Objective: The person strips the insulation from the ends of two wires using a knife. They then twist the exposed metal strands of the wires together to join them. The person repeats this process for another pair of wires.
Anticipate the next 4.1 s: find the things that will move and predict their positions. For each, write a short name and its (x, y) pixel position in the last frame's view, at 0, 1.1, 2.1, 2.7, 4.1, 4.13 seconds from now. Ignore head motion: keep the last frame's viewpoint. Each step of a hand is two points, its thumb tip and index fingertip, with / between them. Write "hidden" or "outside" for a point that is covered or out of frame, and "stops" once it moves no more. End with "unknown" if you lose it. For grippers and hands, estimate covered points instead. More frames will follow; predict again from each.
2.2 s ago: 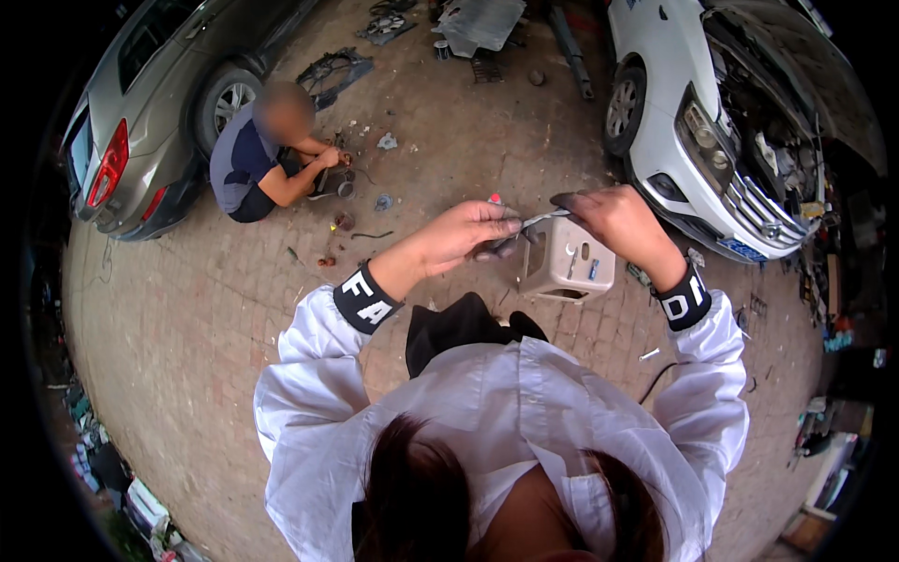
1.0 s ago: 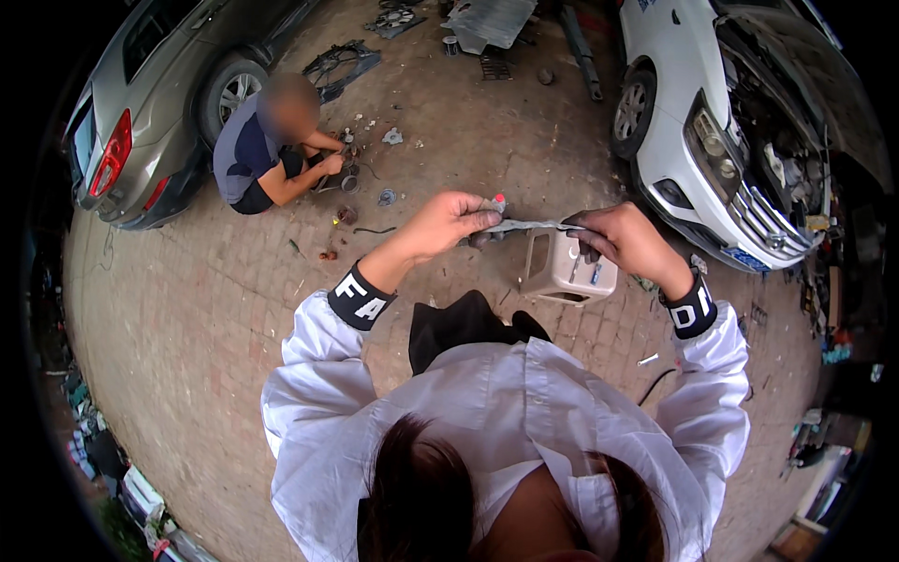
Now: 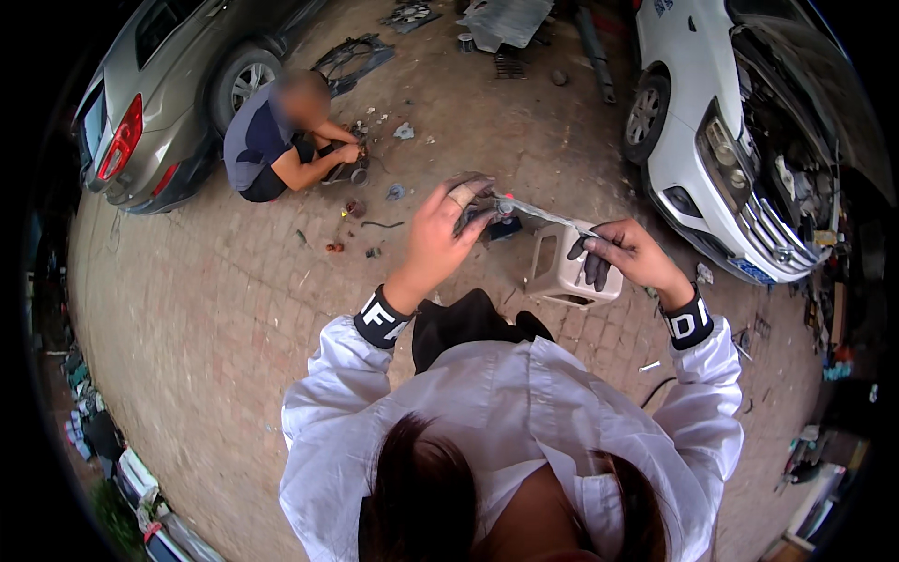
bundle of twisted silver-gray wires: (541, 214) (547, 202) (536, 216) (532, 213) (520, 192) (520, 193)
left hand: (488, 216)/(484, 180) (496, 189)/(499, 172) (480, 204)/(492, 182) (479, 201)/(490, 194) (486, 195)/(482, 176) (488, 196)/(485, 177)
right hand: (588, 244)/(578, 258) (598, 242)/(582, 263) (584, 255)/(576, 275) (581, 250)/(568, 273) (565, 231)/(551, 255) (565, 231)/(550, 255)

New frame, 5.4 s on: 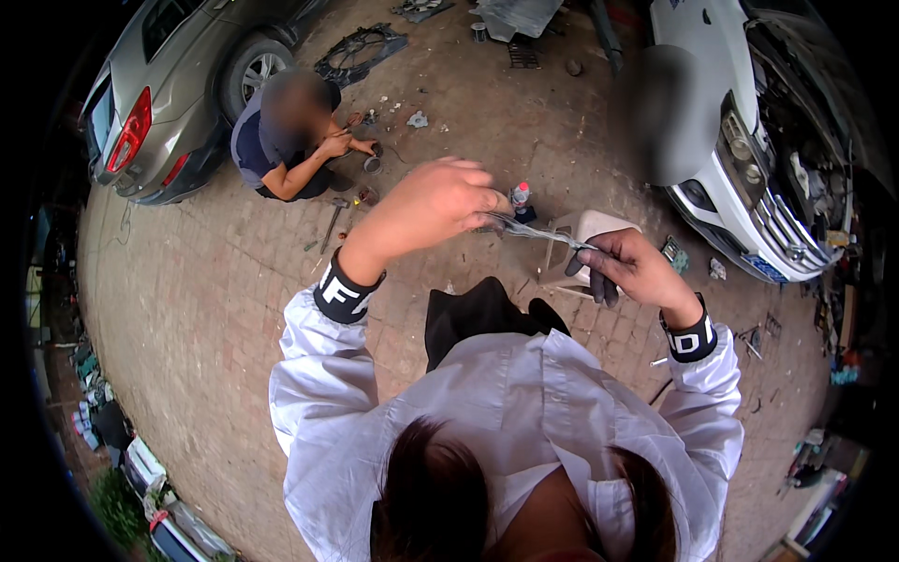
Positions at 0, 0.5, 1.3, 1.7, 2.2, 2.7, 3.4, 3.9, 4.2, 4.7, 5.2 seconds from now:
bundle of twisted silver-gray wires: (538, 235) (544, 243) (541, 254) (547, 202) (550, 180) (548, 189) (549, 191) (549, 194) (548, 201) (531, 241) (531, 239)
left hand: (485, 227)/(503, 208) (492, 236)/(525, 218) (501, 227)/(517, 217) (520, 227)/(530, 215) (511, 204)/(515, 195) (509, 200)/(509, 171) (522, 199)/(520, 179) (521, 201)/(525, 187) (518, 205)/(524, 188) (503, 233)/(516, 223) (514, 239)/(525, 234)
right hand: (584, 255)/(579, 274) (588, 264)/(582, 283) (588, 270)/(583, 288) (604, 237)/(586, 263) (593, 220)/(577, 237) (589, 228)/(575, 242) (584, 229)/(571, 245) (584, 230)/(570, 248) (581, 232)/(572, 248) (574, 260)/(575, 274) (586, 254)/(583, 276)

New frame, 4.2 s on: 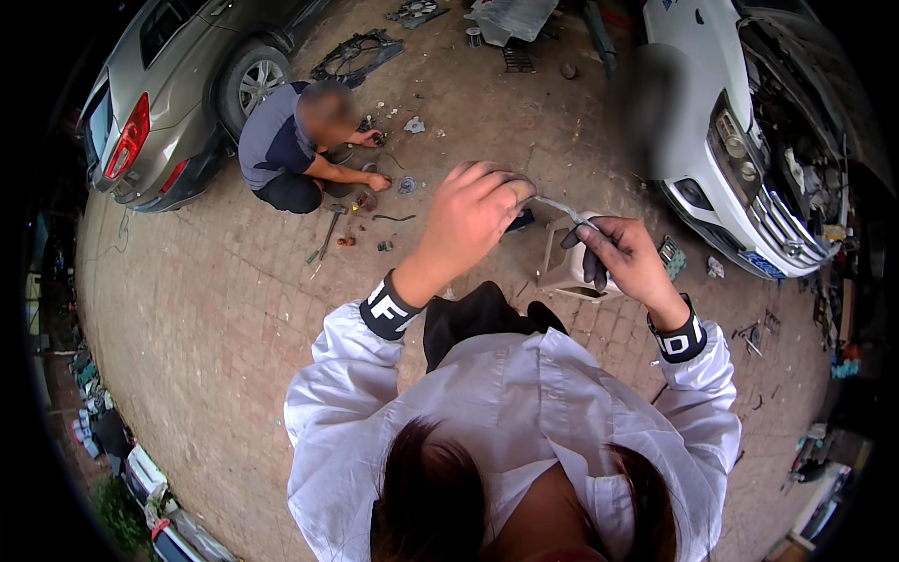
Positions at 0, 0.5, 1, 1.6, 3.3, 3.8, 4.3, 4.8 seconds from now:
bundle of twisted silver-gray wires: (549, 201) (533, 240) (533, 238) (543, 192) (525, 168) (529, 170) (538, 188) (539, 201)
left hand: (521, 205)/(526, 189) (506, 233)/(519, 223) (516, 239)/(527, 234) (499, 164)/(523, 177) (493, 178)/(498, 172) (509, 177)/(499, 146) (507, 180)/(495, 171) (505, 186)/(492, 184)
right hand: (582, 231)/(573, 247) (575, 258)/(577, 273) (588, 252)/(585, 274) (592, 215)/(575, 237) (572, 204)/(556, 223) (578, 212)/(559, 236) (584, 223)/(574, 244) (593, 229)/(589, 212)

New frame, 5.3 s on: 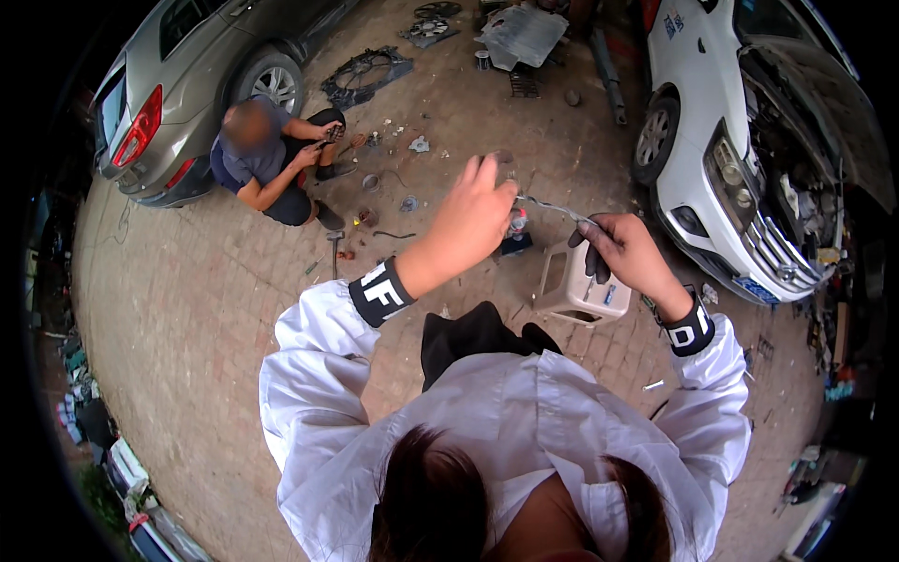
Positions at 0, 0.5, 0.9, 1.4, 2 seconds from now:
left hand: (512, 207)/(506, 190) (511, 218)/(509, 220) (502, 199)/(509, 211) (495, 206)/(506, 193) (504, 191)/(509, 189)
right hand: (583, 227)/(582, 245) (604, 236)/(603, 232) (613, 229)/(609, 217) (596, 226)/(586, 254) (603, 258)/(593, 271)

